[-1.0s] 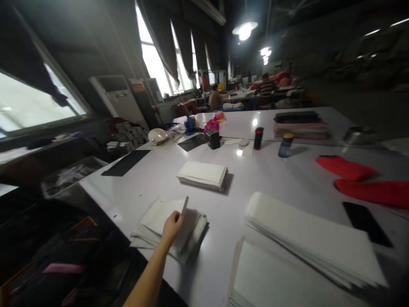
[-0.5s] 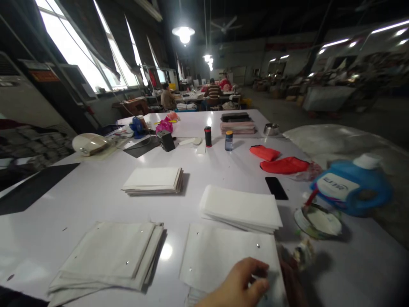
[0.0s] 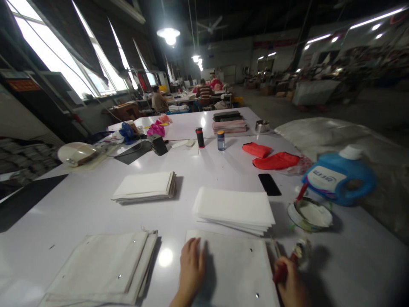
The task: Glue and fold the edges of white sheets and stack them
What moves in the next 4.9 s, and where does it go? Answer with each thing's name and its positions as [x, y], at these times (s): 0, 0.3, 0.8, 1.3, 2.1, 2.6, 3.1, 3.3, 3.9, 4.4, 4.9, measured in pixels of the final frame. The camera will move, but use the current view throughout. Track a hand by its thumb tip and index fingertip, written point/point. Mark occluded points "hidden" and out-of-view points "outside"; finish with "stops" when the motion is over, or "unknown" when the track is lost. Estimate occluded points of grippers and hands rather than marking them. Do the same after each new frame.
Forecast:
red-handled glue brush: [291, 260] [290, 262] [313, 265] [291, 209] [271, 190] [257, 206] [291, 205] [281, 202] [329, 230] [315, 266] [310, 266]
off-white panel with metal studs: [229, 269] [227, 270] [228, 268] [235, 251] [235, 251] [235, 251] [235, 251] [235, 251] [235, 251] hidden hidden
white foam sheet: [234, 206] [234, 206] [234, 206] [234, 206] [234, 206] [234, 206] [234, 206] [235, 204] [245, 240] [240, 272] [236, 274]
left hand: [199, 251]/[198, 240] [181, 249]/[183, 252] [182, 248]/[177, 254] [190, 216]/[193, 214] [198, 208]/[200, 203] [196, 208]/[199, 203] [199, 217]/[201, 209] [199, 212]/[201, 210] [185, 217]/[185, 217] [196, 245]/[193, 235] [196, 244]/[193, 237]
right hand: [278, 272]/[278, 263] [270, 270]/[276, 263] [279, 269]/[294, 261] [284, 209]/[282, 203] [261, 187]/[265, 191] [262, 205]/[266, 207] [284, 212]/[281, 205] [275, 217]/[271, 206] [304, 241]/[320, 230] [284, 268]/[300, 261] [282, 267]/[295, 263]

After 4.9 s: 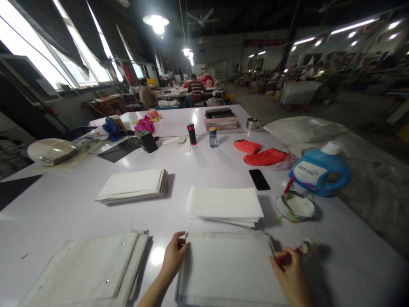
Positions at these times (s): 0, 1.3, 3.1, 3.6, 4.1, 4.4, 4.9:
red-handled glue brush: [295, 253] hidden hidden hidden [281, 208] [200, 190] [246, 189]
off-white panel with metal studs: [86, 269] [86, 269] [219, 254] [237, 266] [229, 248] stops
left hand: [188, 241]/[185, 234] [218, 274]/[217, 245] [242, 281]/[242, 267] [183, 260]/[180, 245] [186, 214]/[187, 209] [190, 205]/[190, 204] [191, 208]/[192, 208]

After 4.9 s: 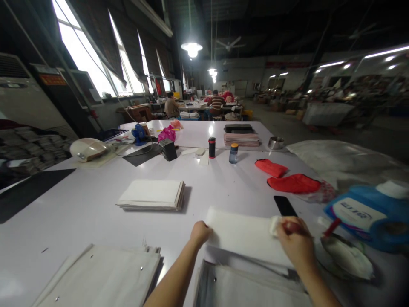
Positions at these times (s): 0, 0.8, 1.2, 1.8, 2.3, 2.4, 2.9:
red-handled glue brush: [284, 227] [352, 239] [318, 230] [347, 277] outside outside outside
white foam sheet: [249, 236] [249, 236] [249, 236] [253, 237] outside outside outside
left hand: [209, 232]/[209, 232] [213, 229]/[210, 225] [215, 248]/[217, 238] [208, 236]/[212, 232] [209, 261]/[204, 248] [211, 274]/[205, 260] [210, 277]/[204, 265]
right hand: [275, 225]/[278, 227] [337, 233]/[342, 236] [314, 225]/[316, 229] unknown

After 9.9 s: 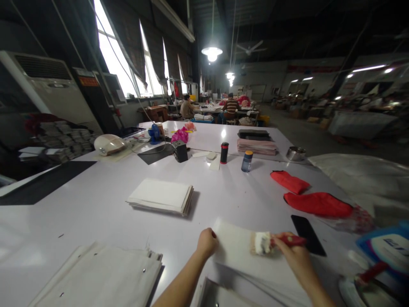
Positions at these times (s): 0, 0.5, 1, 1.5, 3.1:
red-handled glue brush: [267, 256] [240, 253] outside outside outside
white foam sheet: [259, 257] [259, 257] [259, 257] [266, 255] outside
left hand: [212, 241]/[215, 239] [214, 241]/[216, 239] [219, 243]/[222, 238] [216, 246]/[221, 245] [207, 304]/[201, 279]

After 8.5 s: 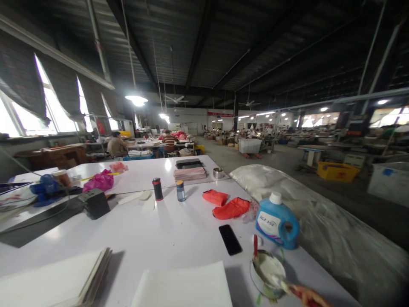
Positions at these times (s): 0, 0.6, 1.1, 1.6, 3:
red-handled glue brush: hidden hidden [184, 281] [220, 265] [259, 286]

